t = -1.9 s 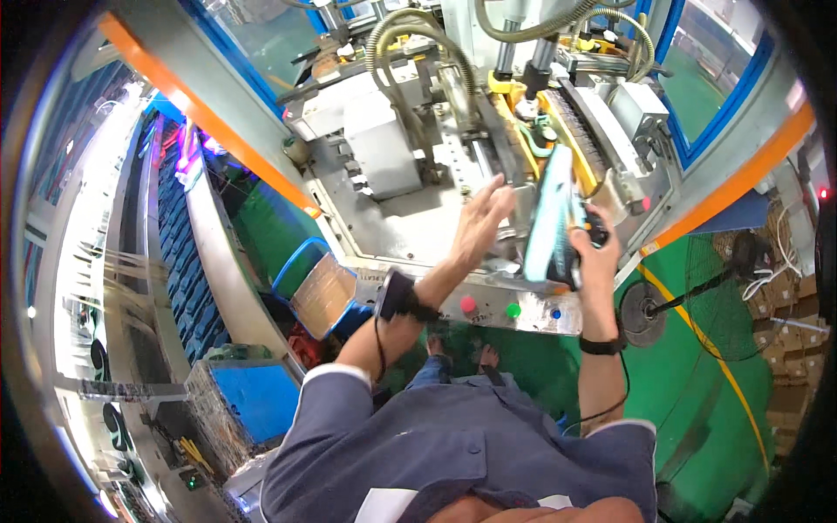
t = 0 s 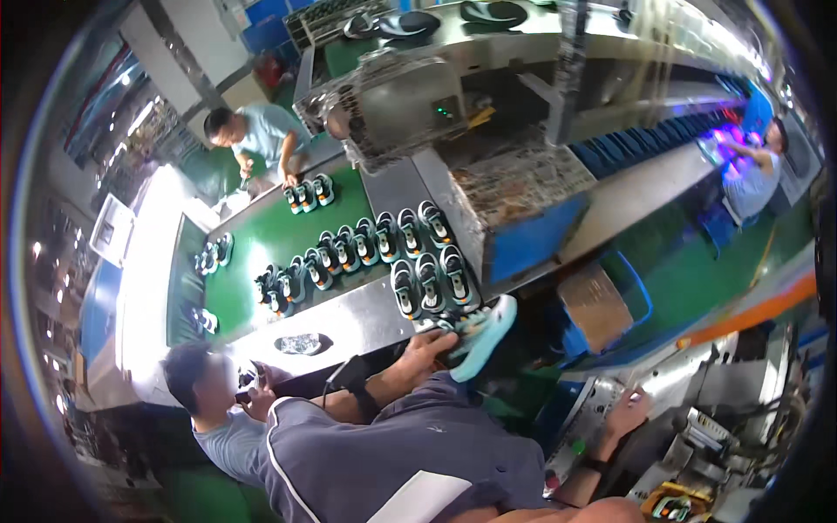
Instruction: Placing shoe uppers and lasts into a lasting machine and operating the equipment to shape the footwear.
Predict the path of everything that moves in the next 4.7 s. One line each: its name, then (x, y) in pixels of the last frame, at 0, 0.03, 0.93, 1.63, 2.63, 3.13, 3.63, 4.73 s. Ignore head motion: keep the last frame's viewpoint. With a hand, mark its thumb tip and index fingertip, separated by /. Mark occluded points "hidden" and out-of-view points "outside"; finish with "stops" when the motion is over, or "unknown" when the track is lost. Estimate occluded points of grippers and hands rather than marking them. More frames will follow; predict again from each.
black and mint sneaker: (473, 333) (464, 323) (330, 177) (319, 179) stops
black and mint sneaker: (493, 13) (493, 13) hidden (455, 23) outside outside (661, 505) hidden
black and mint sneaker: hidden hidden hidden hidden outside (665, 517) (686, 404) (371, 254)
left hand: (457, 337)/(464, 338) (442, 329)/(451, 329) (347, 188)/(334, 191) (411, 167)/(457, 177) outside (656, 519)/(664, 508) (657, 393)/(659, 380) (368, 267)/(369, 267)
right hand: (630, 391)/(635, 390) (642, 373)/(647, 372) (554, 5)/outside (500, 52)/outside outside outside (679, 503)/(675, 516) (663, 281)/(669, 274)

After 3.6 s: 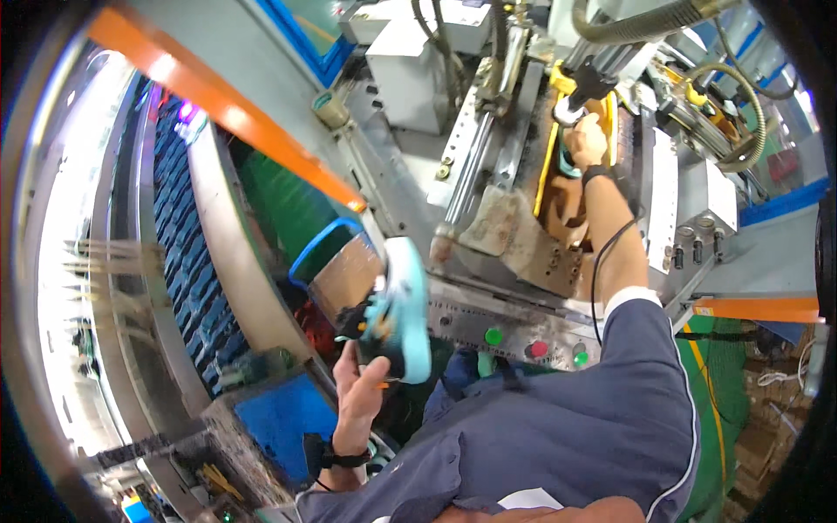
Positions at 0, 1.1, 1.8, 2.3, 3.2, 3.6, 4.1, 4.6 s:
black and mint sneaker: (392, 314) (357, 518) (339, 515) (350, 500) hidden hidden hidden hidden
black and mint sneaker: hidden hidden hidden outside (513, 512) (697, 321) (712, 205) (579, 146)
black and mint sneaker: hidden hidden hidden hidden hidden (635, 180) (594, 153) (385, 317)
left hand: (384, 359)/(377, 324) (368, 517)/(369, 513) (345, 507)/(337, 514) (352, 496)/(346, 498) (477, 424)/(489, 377) (627, 217)/(607, 195) (593, 160)/(583, 152) (382, 364)/(370, 334)
right hand: (570, 123)/(589, 121) (263, 373)/(254, 362) unknown

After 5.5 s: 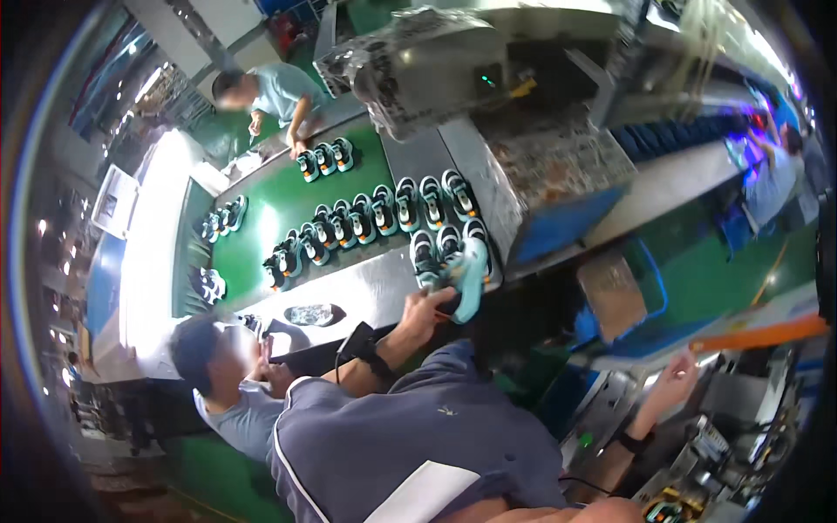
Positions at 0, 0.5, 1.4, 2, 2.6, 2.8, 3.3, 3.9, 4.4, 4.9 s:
black and mint sneaker: (460, 277) (365, 168) (346, 152) stops
black and mint sneaker: hidden hidden outside (663, 380) outside outside outside hidden hidden hidden
black and mint sneaker: hidden hidden hidden hidden outside (655, 521) (661, 487) (616, 386) (535, 357) (406, 243)
left hand: (450, 290)/(449, 288) (369, 170)/(369, 177) (391, 177)/(393, 178) (657, 365)/(672, 383) outside outside/(659, 508) (660, 472)/(662, 465) (598, 388)/(596, 377) (529, 360)/(531, 346) (401, 254)/(402, 251)
right hand: (672, 358)/(680, 353) outside outside (697, 438)/(711, 409) outside outside outside (652, 472)/(651, 473) (602, 414)/(605, 415) (663, 288)/(665, 288)

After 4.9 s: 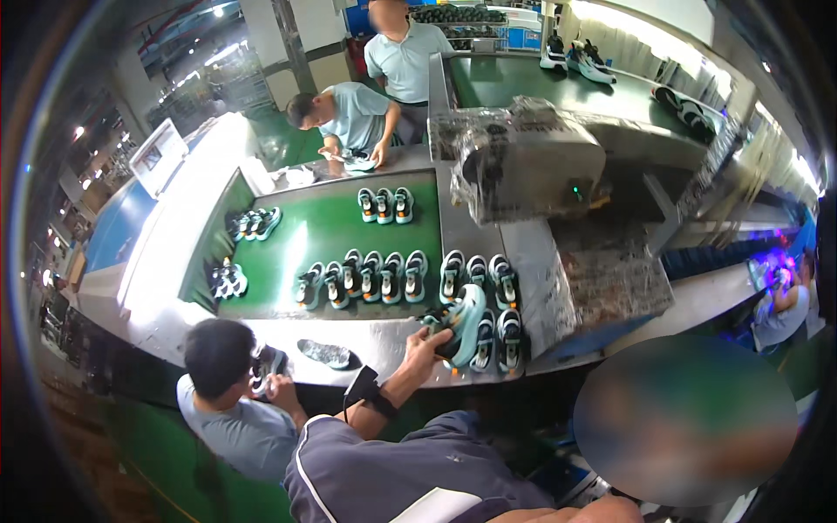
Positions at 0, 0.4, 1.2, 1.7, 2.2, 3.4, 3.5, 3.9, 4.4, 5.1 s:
black and mint sneaker: (456, 324) (425, 243) (418, 198) stops
black and mint sneaker: (683, 111) (683, 111) (580, 56) (585, 84) (654, 336) (650, 305) (648, 306) (649, 306) (646, 307) (642, 304)
left hand: (448, 333)/(448, 329) (426, 245)/(424, 249) (427, 212)/(410, 205) (484, 279)/(490, 291) (581, 241)/(624, 252) (616, 300)/(616, 286) stops
right hand: (671, 408)/(672, 408) (635, 94)/(638, 92) (536, 55)/(537, 54) (538, 65)/(543, 50) (649, 266)/(626, 237) (642, 272)/(653, 252) stops

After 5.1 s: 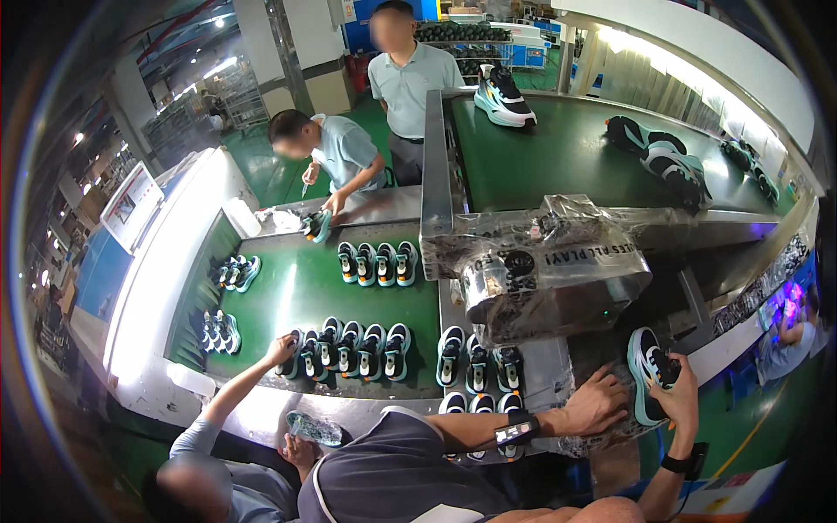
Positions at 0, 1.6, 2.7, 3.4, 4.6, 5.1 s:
black and mint sneaker: (650, 375) hidden hidden hidden outside (642, 384)

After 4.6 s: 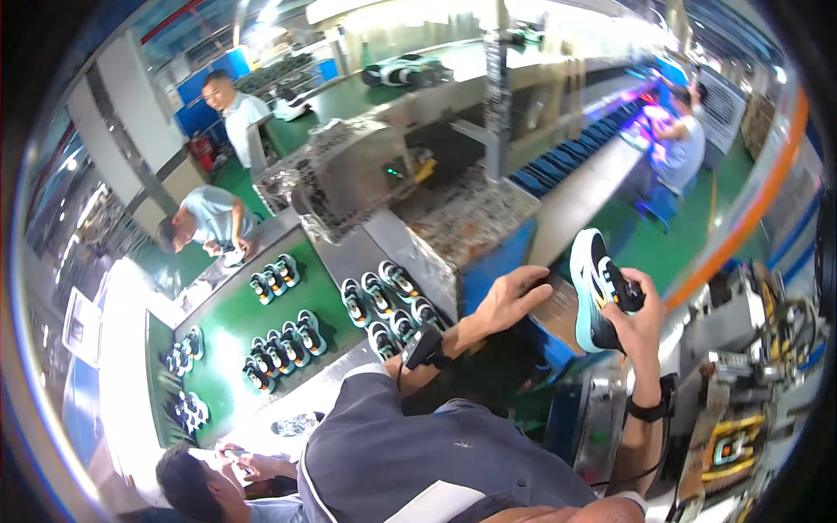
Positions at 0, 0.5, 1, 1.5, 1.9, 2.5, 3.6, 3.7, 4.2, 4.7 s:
black and mint sneaker: (603, 290) (481, 206) (484, 198) (684, 455) outside (719, 484) (708, 456) stops
black and mint sneaker: hidden hidden hidden hidden (709, 498) (725, 454) (683, 384) (681, 381) (684, 409) (642, 409)
left hand: (548, 290)/(544, 271) (459, 236)/(454, 213) (454, 218)/(440, 200) (671, 439)/(677, 438) (695, 504)/(695, 494) (691, 454)/(691, 451) (613, 366)/(612, 358) (612, 365)/(611, 357) (612, 381)/(615, 375) (575, 408)/(578, 396)
right hand: (613, 305)/(626, 274) (478, 204)/(485, 181) (487, 210)/(505, 188) (671, 476)/(694, 471) unknown

